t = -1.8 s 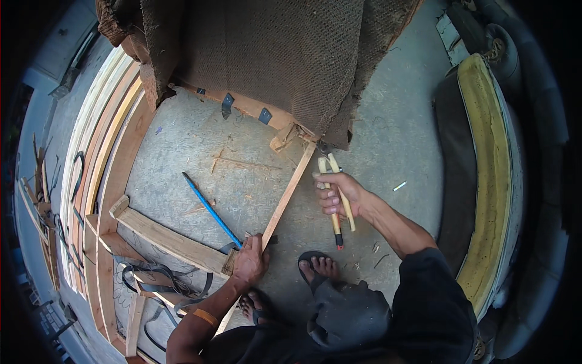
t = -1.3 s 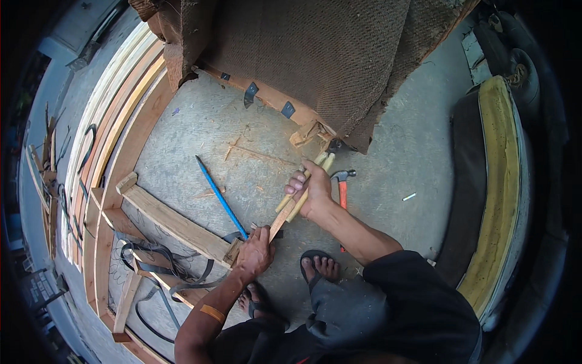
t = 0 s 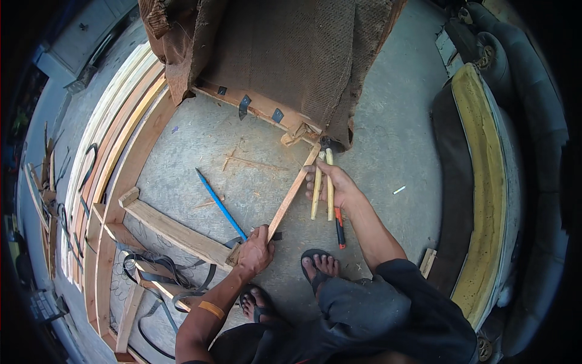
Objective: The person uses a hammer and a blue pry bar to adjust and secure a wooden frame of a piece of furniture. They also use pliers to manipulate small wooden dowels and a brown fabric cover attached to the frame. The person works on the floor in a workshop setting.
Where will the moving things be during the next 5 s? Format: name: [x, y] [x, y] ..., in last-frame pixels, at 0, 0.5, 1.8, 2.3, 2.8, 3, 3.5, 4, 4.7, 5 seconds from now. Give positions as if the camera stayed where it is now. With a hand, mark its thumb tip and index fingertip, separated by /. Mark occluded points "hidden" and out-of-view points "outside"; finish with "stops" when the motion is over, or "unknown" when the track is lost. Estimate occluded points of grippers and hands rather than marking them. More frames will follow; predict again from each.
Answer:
yellow-handled pliers: [324, 177] [321, 172] [320, 176] [325, 176] [331, 174] [324, 176] [327, 172] stops
left hand: [270, 244]/[265, 233] [330, 211]/[302, 200] [323, 199]/[329, 204] [313, 205]/[313, 216] [289, 208]/[281, 205] [289, 216]/[282, 205] stops
right hand: [318, 159]/[308, 170] [307, 164]/[311, 170] [303, 166]/[309, 173] [316, 166]/[314, 173] [319, 168]/[320, 179] [315, 169]/[317, 180] [320, 166]/[326, 164] [319, 163]/[322, 174] [326, 165]/[332, 165] [319, 164]/[322, 170]

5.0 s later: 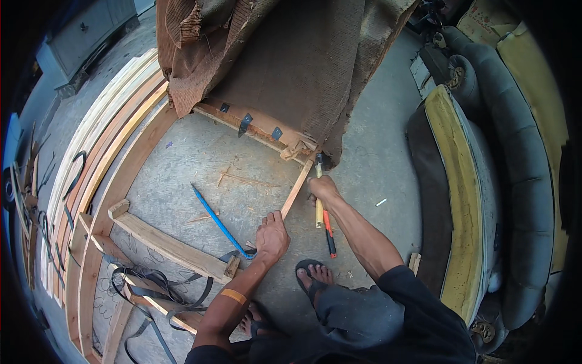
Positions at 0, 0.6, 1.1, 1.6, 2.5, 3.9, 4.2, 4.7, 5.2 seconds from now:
yellow-handled pliers: [319, 187] [322, 188] [320, 188] [324, 186] [328, 191] [334, 215] [345, 223] stops
orange-handled claw hammer: [326, 221] [326, 221] [326, 221] [326, 221] [326, 221] [326, 221] [323, 215] [381, 171] [340, 205]
left hand: [281, 228]/[276, 219] [280, 232]/[277, 224] [279, 227]/[275, 220] [280, 230]/[278, 221] [282, 232]/[279, 222] [272, 231]/[267, 217] [270, 228]/[265, 214] [272, 229]/[267, 216] [265, 221]/[256, 219]
right hand: [308, 180]/[311, 187] [317, 188]/[323, 181] [311, 186]/[315, 186] [315, 181]/[319, 191] [318, 185]/[320, 191] [330, 221]/[335, 216] [316, 238]/[326, 228] [373, 187]/[372, 191] [341, 218]/[343, 213]

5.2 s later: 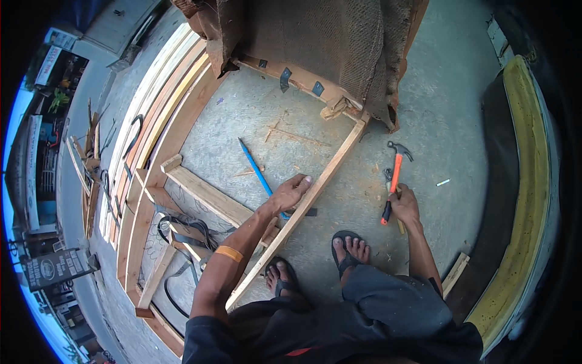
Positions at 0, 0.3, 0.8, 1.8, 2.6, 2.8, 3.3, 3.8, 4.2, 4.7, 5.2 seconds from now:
wooden plank with end blocks: [213, 199] [213, 199] [213, 201] [104, 241] [118, 187] stops
brown fabric cover: [309, 44] [309, 44] [309, 44] [309, 44] [309, 44] [309, 44] [309, 44] [309, 44] outside outside outside
left hand: [309, 182]/[303, 178] [255, 207]/[250, 196] [272, 239]/[265, 223] [68, 297]/[63, 285] [153, 225]/[146, 216] [181, 219]/[173, 208] outside [322, 196]/[317, 174] [322, 223]/[322, 215] [317, 226]/[316, 220] [351, 119]/[344, 96]
right hand: [396, 191]/[400, 185] [386, 197]/[388, 186] [371, 216]/[370, 203] [362, 218]/[360, 204] [367, 226]/[366, 211] [367, 227]/[366, 212] [360, 232]/[359, 218] [353, 104]/[344, 75] [347, 71]/[325, 40] [350, 45]/[345, 38] [352, 42]/[347, 32]

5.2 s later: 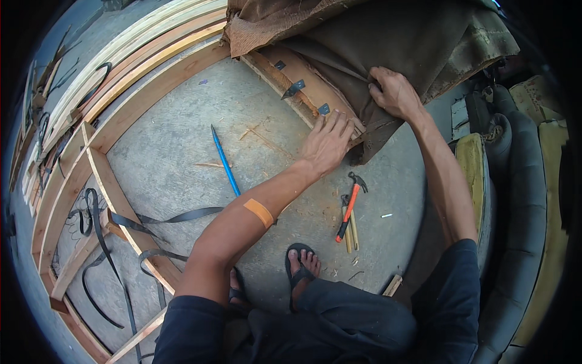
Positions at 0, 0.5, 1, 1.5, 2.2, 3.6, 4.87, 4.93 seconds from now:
orange-handled claw hammer: [350, 206] [350, 206] [350, 206] [350, 206] [350, 203] [480, 136] [368, 175] [366, 164]
brown fabric cover: [382, 45] [383, 47] [413, 76] [435, 94] [436, 92] [357, 72] stops
left hand: [340, 143]/[342, 122] [330, 135]/[334, 118] [355, 134]/[351, 124] [371, 136]/[389, 124] [379, 128]/[383, 121] [270, 223]/[264, 212] [277, 224]/[272, 211] [280, 224]/[274, 211]
right hand: [374, 86]/[374, 77] [364, 111]/[363, 94] [367, 150]/[374, 136] [387, 128]/[384, 120] [331, 217]/[344, 208] [455, 175]/[422, 157] [383, 176]/[380, 177] [364, 169]/[366, 180]

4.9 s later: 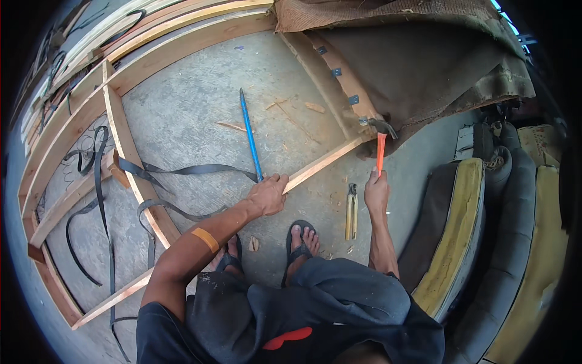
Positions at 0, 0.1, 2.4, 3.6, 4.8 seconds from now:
orange-handled claw hammer: [380, 157] [377, 149] [378, 160] [396, 161] [372, 184]
brown fabric cover: [414, 64] [414, 64] [414, 64] [414, 64] [448, 66]
left hand: [280, 195]/[276, 182] [283, 196]/[279, 182] [280, 197]/[279, 183] [356, 105]/[349, 106] [372, 123]/[385, 110]
right hand: [392, 161]/[387, 164] [373, 154]/[372, 166] [381, 177]/[378, 181] [396, 176]/[385, 185] [365, 202]/[362, 210]

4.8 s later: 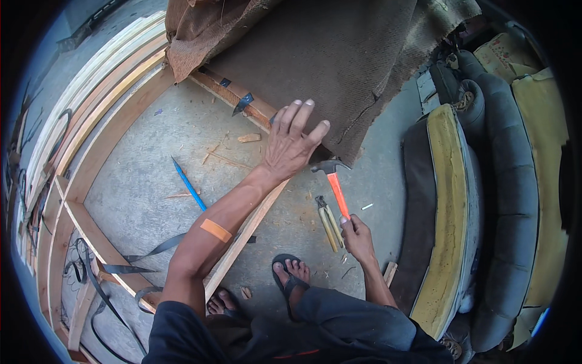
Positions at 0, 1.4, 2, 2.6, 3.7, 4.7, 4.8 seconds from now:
yellow-handled pliers: [328, 223] [328, 223] [328, 223] [328, 223] [326, 219] [358, 146] [361, 144]
orange-handled claw hammer: [340, 200] [301, 209] stops
brown fabric cover: [323, 59] [302, 50] [310, 36] [332, 37] [332, 37] [340, 36] [341, 37]
left hand: [315, 138]/[320, 119] [311, 142]/[304, 139] [317, 146]/[316, 136] [309, 147]/[316, 136] [326, 120]/[318, 117] [334, 115]/[325, 111] [334, 115]/[325, 111]
right hand: [342, 218]/[344, 225] [302, 223]/[301, 224] [295, 222]/[292, 230] [337, 138]/[342, 128] [311, 226]/[320, 213] [341, 154]/[339, 144] [344, 150]/[341, 141]

